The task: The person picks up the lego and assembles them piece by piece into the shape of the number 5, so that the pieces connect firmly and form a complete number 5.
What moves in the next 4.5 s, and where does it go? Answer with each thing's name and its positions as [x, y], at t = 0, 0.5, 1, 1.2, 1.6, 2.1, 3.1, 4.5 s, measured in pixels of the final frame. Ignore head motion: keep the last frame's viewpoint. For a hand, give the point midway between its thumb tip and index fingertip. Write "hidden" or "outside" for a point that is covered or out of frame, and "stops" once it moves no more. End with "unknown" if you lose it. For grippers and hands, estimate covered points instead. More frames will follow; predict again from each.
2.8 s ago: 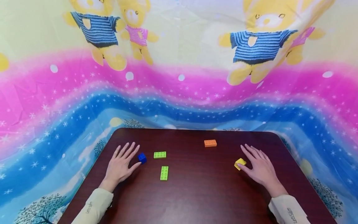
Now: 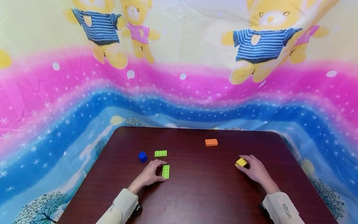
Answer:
lime green flat lego plate: [166, 172] [166, 172] [166, 172] [166, 173] [168, 175] [170, 175] [182, 171] [190, 175]
left hand: [168, 172] [168, 173] [168, 174] [168, 173] [168, 174] [168, 175] [179, 172] [188, 177]

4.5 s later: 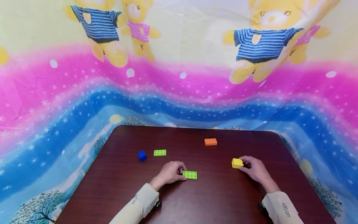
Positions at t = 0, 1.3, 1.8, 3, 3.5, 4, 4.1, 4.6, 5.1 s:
yellow square lego brick: [237, 163] [237, 163] [232, 160] [219, 157] [211, 160] [204, 166] [203, 166] [197, 169] [196, 171]
right hand: [242, 165] [242, 165] [237, 162] [222, 158] [214, 160] [205, 167] [204, 167] [198, 170] [196, 172]

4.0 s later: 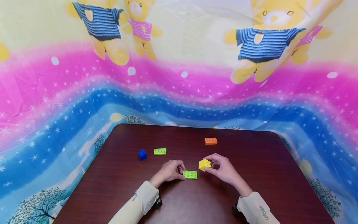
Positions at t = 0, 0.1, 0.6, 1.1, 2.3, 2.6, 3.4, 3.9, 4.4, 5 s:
yellow square lego brick: [204, 165] [203, 166] [198, 168] [196, 170] stops
right hand: [206, 166] [204, 166] [198, 169] [196, 171] [194, 173] stops

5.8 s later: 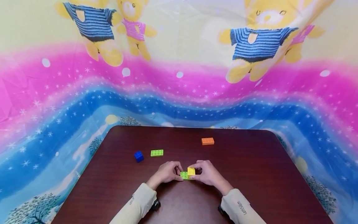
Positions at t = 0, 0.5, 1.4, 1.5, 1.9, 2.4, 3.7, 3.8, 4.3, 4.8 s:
right hand: [190, 174] [190, 175] [190, 175] [190, 175] [190, 174] [191, 174] [210, 140] [210, 140] [211, 143] [212, 145]

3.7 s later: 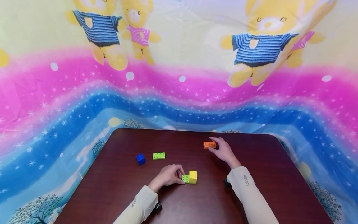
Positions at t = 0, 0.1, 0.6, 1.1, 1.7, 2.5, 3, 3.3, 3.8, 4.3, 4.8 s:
orange rectangular lego brick: [210, 145] [210, 145] [209, 146] [209, 146] [209, 149] [206, 151] [204, 154] [202, 156] [198, 159] [196, 162] [194, 165]
right hand: [211, 143] [212, 144] [213, 146] [213, 149] [214, 150] [212, 153] [210, 156] [208, 158] [204, 161] [202, 164] [200, 167]

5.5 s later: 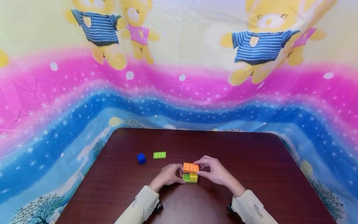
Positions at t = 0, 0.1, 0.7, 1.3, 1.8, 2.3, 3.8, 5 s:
orange rectangular lego brick: [191, 168] [191, 169] [190, 171] [191, 170] [191, 170] [181, 179] [181, 179] [177, 187]
left hand: [186, 180] [186, 180] [185, 180] [185, 180] [185, 180] [186, 180] [181, 177] [182, 194]

